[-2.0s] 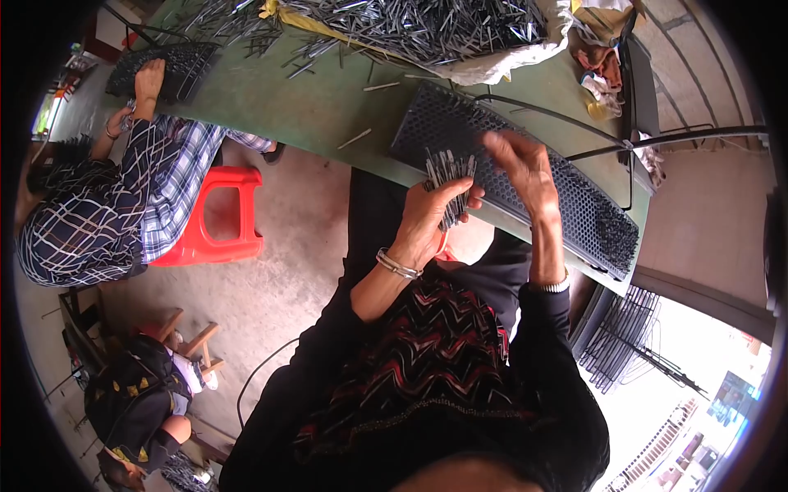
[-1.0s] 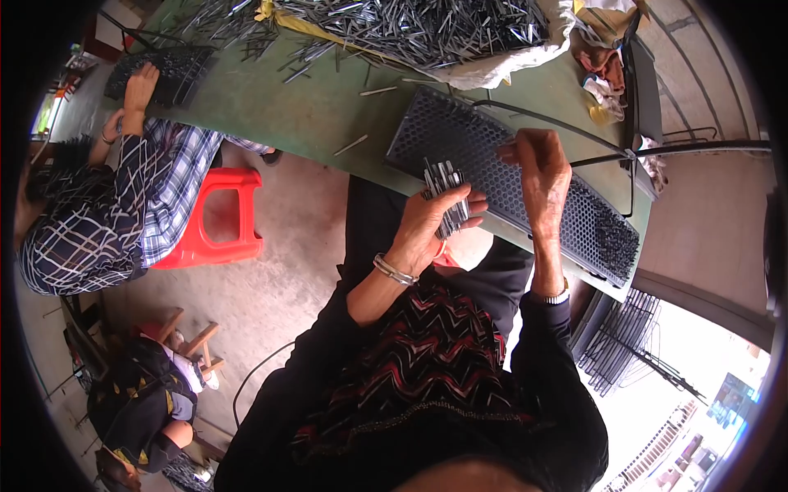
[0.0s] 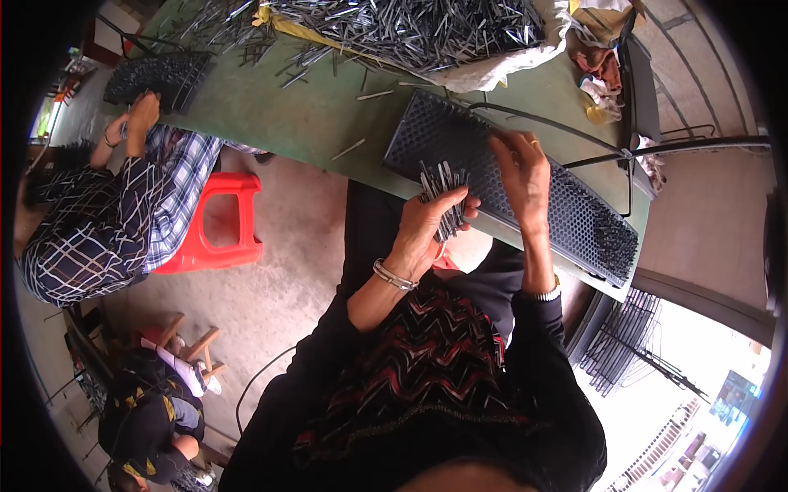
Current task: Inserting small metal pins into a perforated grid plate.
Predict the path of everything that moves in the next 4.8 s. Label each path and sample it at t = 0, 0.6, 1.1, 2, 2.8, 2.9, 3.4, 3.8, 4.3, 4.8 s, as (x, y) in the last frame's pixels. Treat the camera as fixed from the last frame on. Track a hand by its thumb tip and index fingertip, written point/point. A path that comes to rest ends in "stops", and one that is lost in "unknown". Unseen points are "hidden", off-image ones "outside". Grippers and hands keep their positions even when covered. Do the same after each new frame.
right hand: (494, 142)/(496, 137) (530, 142)/(528, 143) (507, 140)/(510, 129) (526, 139)/(528, 138) (503, 175)/(503, 173) (514, 150)/(515, 147) (480, 132)/(481, 126) (483, 179)/(480, 177) (506, 174)/(505, 166) (481, 209)/(480, 199)

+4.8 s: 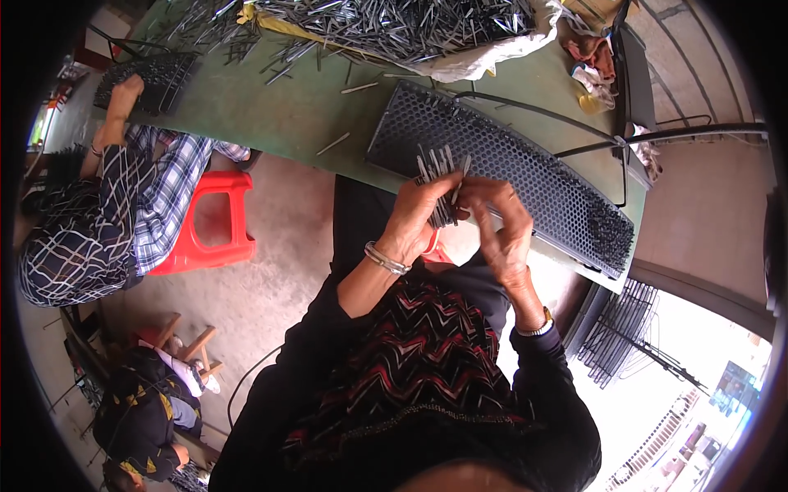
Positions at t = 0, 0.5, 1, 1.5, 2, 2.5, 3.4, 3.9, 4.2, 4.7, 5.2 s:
bundle of metal pins: (440, 186) (442, 195) (447, 204) (445, 205) (445, 204) (448, 200) stops
left hand: (456, 171)/(460, 174) (467, 187)/(466, 191) (466, 194)/(471, 199) (464, 194)/(469, 199) (464, 194)/(469, 198) (468, 189)/(472, 193) (473, 190)/(476, 196) (480, 200)/(479, 204) (476, 194)/(482, 192) (475, 189)/(477, 191) (474, 188)/(475, 189)
right hand: (473, 199)/(472, 189) (483, 175)/(480, 177) (494, 116)/(492, 114) (493, 118)/(492, 116) (480, 123)/(481, 116) (481, 150)/(483, 146) (490, 127)/(494, 121) (497, 160)/(494, 156) (510, 125)/(512, 121) (492, 128)/(498, 123) (496, 170)/(494, 167)

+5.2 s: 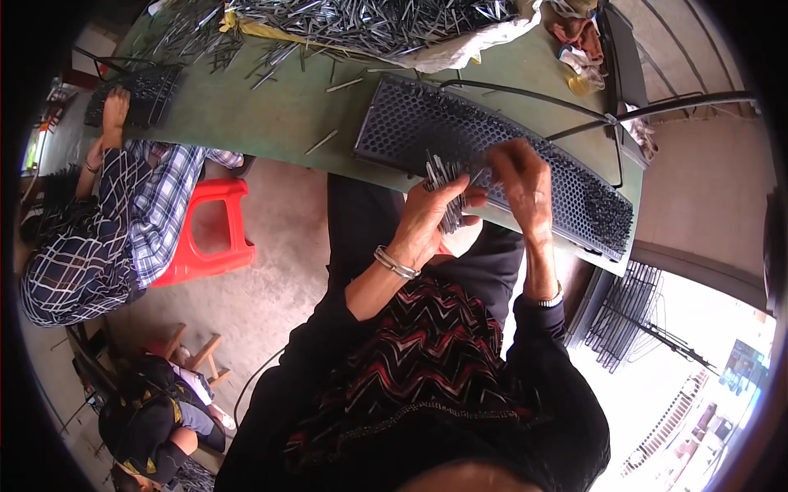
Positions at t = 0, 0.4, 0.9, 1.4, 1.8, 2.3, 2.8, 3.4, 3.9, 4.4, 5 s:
bundle of metal pins: (447, 192) (449, 193) (448, 193) (452, 191) (452, 190) (453, 186) (458, 196) (462, 201) (458, 200) stops
left hand: (467, 178)/(468, 179) (464, 175)/(473, 172) (468, 179)/(468, 182) (473, 180)/(475, 183) (469, 172)/(475, 181) (474, 179)/(477, 180) (481, 194)/(485, 194) (478, 190)/(484, 189) (476, 189)/(482, 193) stops
right hand: (488, 158)/(485, 156) (502, 115)/(507, 113) (488, 124)/(496, 118) (477, 167)/(476, 169) (499, 175)/(500, 166) (493, 180)/(492, 177) (487, 176)/(483, 179) (519, 123)/(519, 121) (514, 122)/(514, 119) (506, 123)/(506, 118) (500, 140)/(504, 134)

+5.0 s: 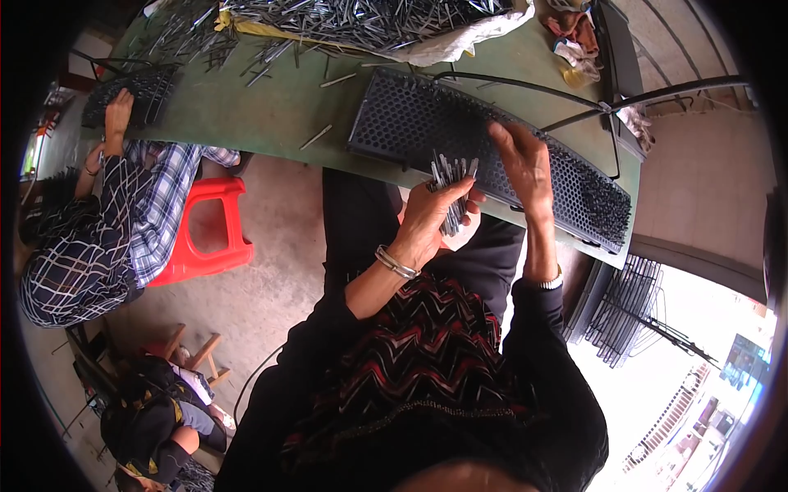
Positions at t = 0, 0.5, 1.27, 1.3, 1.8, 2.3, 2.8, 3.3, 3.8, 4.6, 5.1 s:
bundle of metal pins: (452, 192) (457, 190) (462, 197) (462, 197) (461, 194) (462, 195) (462, 195) (470, 202) (464, 203) (472, 202) (471, 202)
left hand: (473, 179)/(474, 183) (478, 181)/(479, 183) (480, 183)/(485, 185) (481, 182)/(486, 184) (479, 177)/(481, 185) (480, 179)/(481, 187) (484, 178)/(484, 183) (482, 183)/(491, 189) (480, 187)/(488, 192) (490, 187)/(489, 193) (492, 185)/(490, 190)
right hand: (498, 132)/(503, 127) (487, 171)/(484, 170) (517, 126)/(518, 120) (515, 124)/(517, 118) (510, 125)/(513, 118) (505, 127)/(511, 116) (499, 171)/(494, 169) (537, 125)/(537, 122) (540, 125)/(541, 120) (523, 132)/(528, 120) (530, 159)/(527, 156)

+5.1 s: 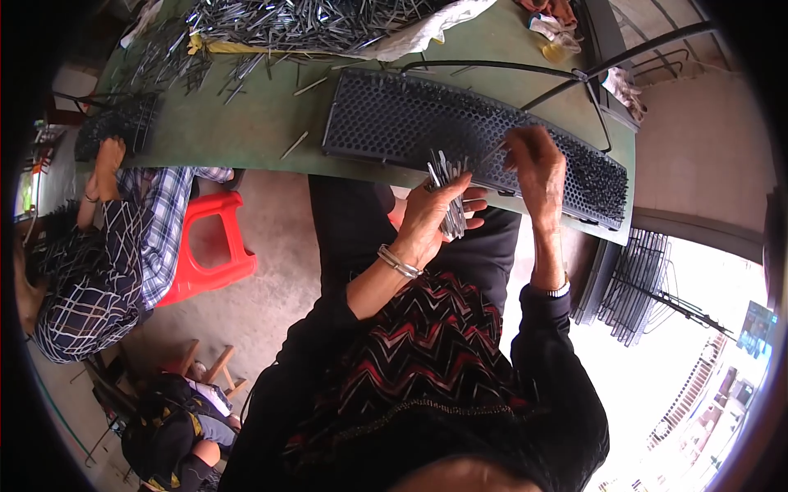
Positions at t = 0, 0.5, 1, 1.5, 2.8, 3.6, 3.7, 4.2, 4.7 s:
bundle of metal pins: (449, 193) (456, 192) (458, 181) (468, 186) (480, 193) (468, 187) (471, 188) (476, 192) (478, 194)
left hand: (469, 173)/(469, 179) (474, 175)/(477, 180) (481, 166)/(483, 172) (484, 168)/(490, 172) (498, 177)/(505, 185) (490, 165)/(496, 177) (489, 161)/(496, 173) (500, 174)/(499, 185) (504, 183)/(505, 188)
right hand: (506, 141)/(503, 139) (506, 117)/(510, 109) (528, 136)/(525, 133) (517, 122)/(518, 118) (516, 122)/(522, 121) (527, 158)/(524, 152) (516, 173)/(515, 161) (516, 173)/(511, 170) (511, 175)/(506, 178)

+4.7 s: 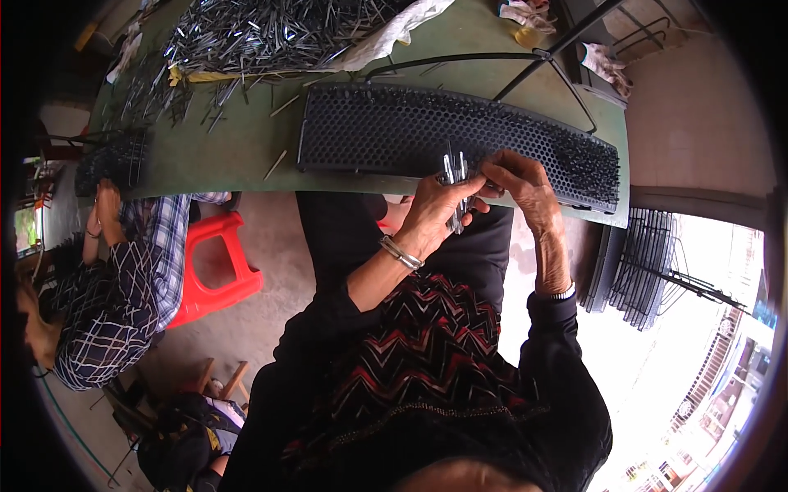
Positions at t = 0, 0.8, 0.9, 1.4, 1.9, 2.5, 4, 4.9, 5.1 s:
bundle of metal pins: (457, 191) (461, 193) (461, 194) (462, 195) (470, 197) (474, 195) (475, 201) (483, 197) (482, 197)
left hand: (482, 177)/(486, 182) (479, 171)/(485, 180) (478, 172)/(486, 181) (479, 168)/(489, 183) (498, 182)/(496, 196) (500, 173)/(501, 191) (503, 188)/(502, 205) (512, 193)/(500, 199) (511, 195)/(497, 201)
right hand: (490, 167)/(486, 171) (519, 105)/(515, 100) (517, 106)/(513, 101) (509, 122)/(507, 110) (486, 161)/(486, 158) (530, 117)/(530, 114) (499, 151)/(499, 143) (516, 115)/(519, 111) (515, 122)/(519, 117)

